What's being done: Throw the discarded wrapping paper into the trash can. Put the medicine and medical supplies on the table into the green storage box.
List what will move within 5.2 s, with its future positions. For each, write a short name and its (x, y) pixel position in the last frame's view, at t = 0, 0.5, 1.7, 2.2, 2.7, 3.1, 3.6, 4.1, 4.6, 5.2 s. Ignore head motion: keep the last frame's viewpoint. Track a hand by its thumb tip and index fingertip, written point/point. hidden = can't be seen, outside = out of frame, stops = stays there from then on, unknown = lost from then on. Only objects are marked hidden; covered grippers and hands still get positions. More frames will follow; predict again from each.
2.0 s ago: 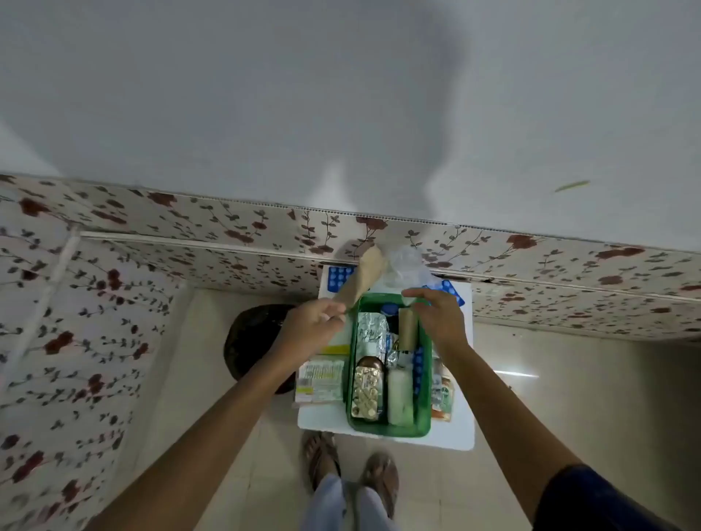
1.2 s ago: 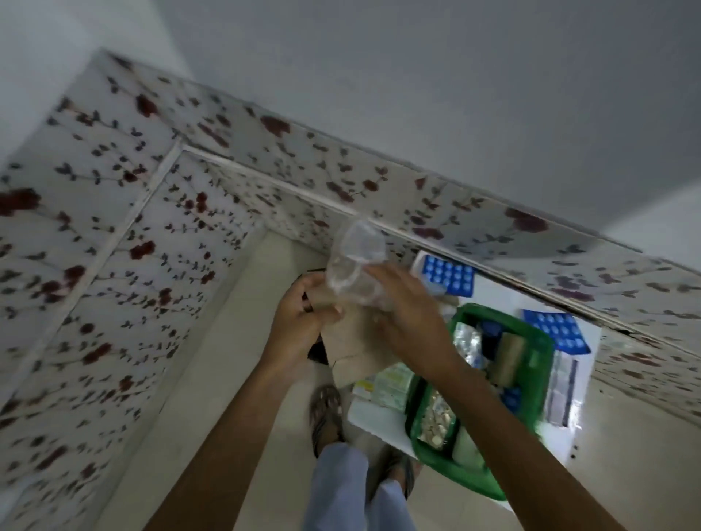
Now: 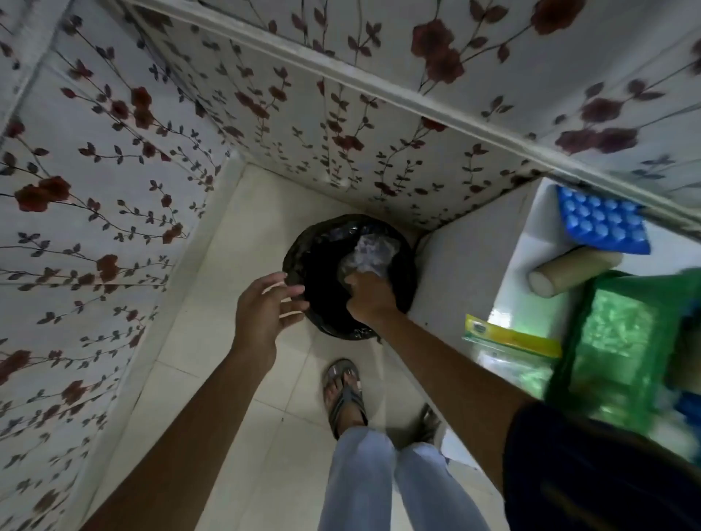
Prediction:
clear plastic wrapper: (370, 255) (506, 300) hidden hidden hidden hidden hidden hidden hidden hidden
cotton swab packet with yellow top: (509, 356) (509, 356) outside outside stops
blue pill blister pack: (602, 221) (602, 221) (602, 221) (621, 219) (622, 220) outside outside outside outside outside
left hand: (288, 288)/(289, 275) (495, 335)/(507, 317) outside (614, 259)/(608, 209) (603, 242)/(605, 209) (698, 169)/(664, 165) (682, 294)/outside outside outside outside
right hand: (354, 297)/(349, 274) (685, 392)/(700, 385) outside outside outside outside outside outside outside outside

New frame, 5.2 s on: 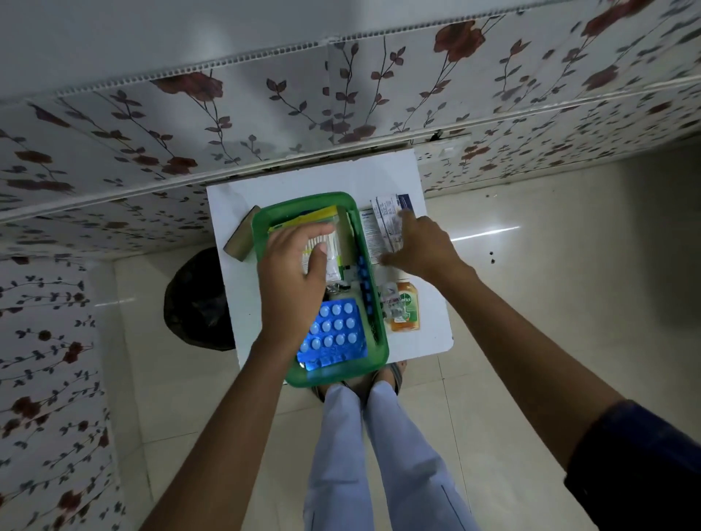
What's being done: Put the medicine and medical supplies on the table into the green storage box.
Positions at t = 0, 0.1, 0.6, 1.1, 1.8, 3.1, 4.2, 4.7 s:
Hansaplast plaster packet: (393, 218) (403, 206) (341, 241) (338, 349) stops
brown bandage roll: (242, 233) (242, 233) (242, 233) (245, 232) (233, 253) (240, 258) (348, 246) (352, 259)
green and white Optibex carton: (371, 234) (371, 234) hidden hidden (399, 212) (280, 240) (275, 246) (275, 246)
left hand: (320, 242)/(332, 224) (324, 239)/(337, 220) (299, 295)/(280, 258) (243, 251)/(235, 225) (249, 275)/(220, 235) (262, 277)/(237, 244) (375, 253)/(335, 230) (346, 267)/(336, 246)
right hand: (379, 260)/(401, 220) (403, 236)/(412, 213) (389, 251)/(358, 218) (367, 235)/(355, 223) (398, 193)/(402, 174) (304, 270)/(297, 252) (396, 285)/(415, 259) (387, 285)/(405, 259)

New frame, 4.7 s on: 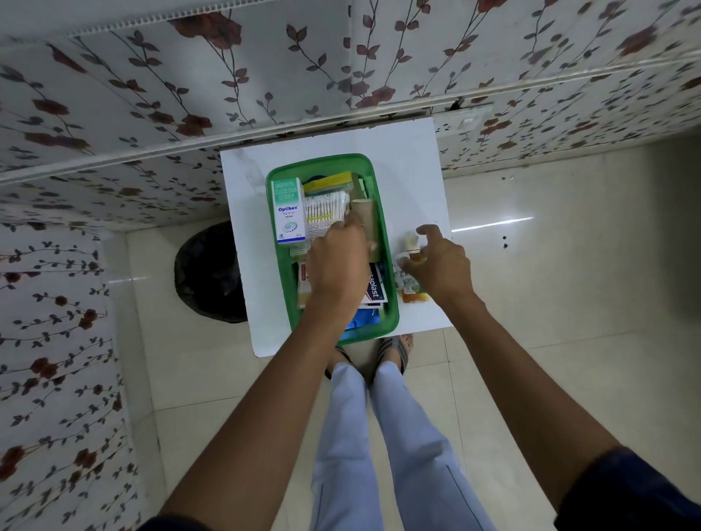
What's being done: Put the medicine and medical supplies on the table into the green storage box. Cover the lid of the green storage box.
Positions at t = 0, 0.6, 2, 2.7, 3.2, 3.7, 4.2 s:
cotton swab packet with yellow top: (326, 206) (326, 206) (326, 206) (326, 206) (326, 206) (326, 206) (289, 197)
Hansaplast plaster packet: (367, 286) (367, 286) (367, 286) (367, 286) (367, 286) (367, 286) (294, 272)
brown bandage roll: (366, 227) (362, 226) (362, 226) (362, 226) (362, 226) (362, 226) (342, 206)
green and white Optibex carton: (288, 210) (288, 210) (288, 210) (288, 210) (288, 210) (288, 210) (262, 198)
small silver pill strip: (404, 273) (408, 265) (345, 318) hidden hidden hidden hidden
small Dettol bottle: (414, 281) (414, 281) (379, 237) (331, 324) (339, 323) (339, 323) (326, 310)
green storage box: (333, 250) (333, 250) (333, 250) (333, 250) (333, 250) (333, 252) (308, 238)
left hand: (359, 235)/(349, 213) (353, 242)/(353, 220) (331, 303)/(340, 296) (274, 272)/(284, 255) (272, 218)/(258, 214) (274, 208)/(275, 244) (249, 201)/(254, 236)
right hand: (400, 256)/(419, 231) (424, 256)/(418, 246) (371, 244)/(376, 215) (351, 302)/(331, 296) (373, 201)/(365, 194) (389, 222)/(384, 224) (410, 195)/(420, 179)

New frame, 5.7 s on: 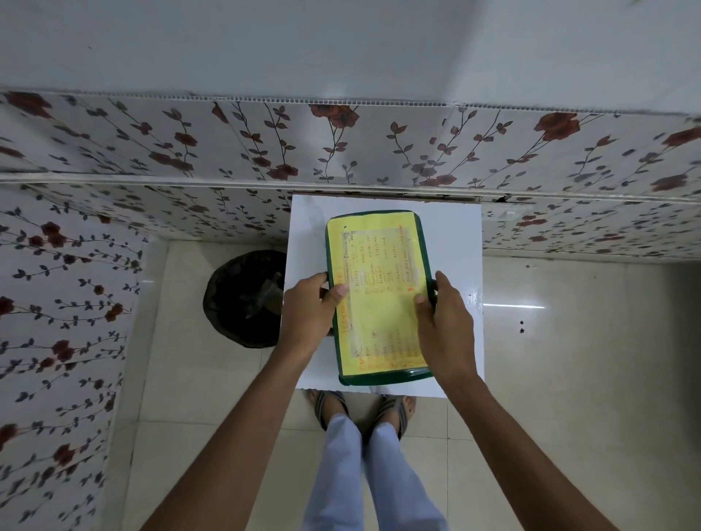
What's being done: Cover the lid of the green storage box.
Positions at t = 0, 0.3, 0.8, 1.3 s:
green storage box: (382, 317) (386, 318) (384, 315) (394, 305)
green lid with yellow label: (380, 296) (384, 296) (382, 294) (395, 285)
left hand: (344, 282)/(343, 279) (341, 285)/(331, 291) (353, 347)/(339, 343) (353, 329)/(342, 327)
right hand: (420, 292)/(426, 275) (433, 284)/(425, 282) (427, 346)/(432, 331) (431, 351)/(435, 340)

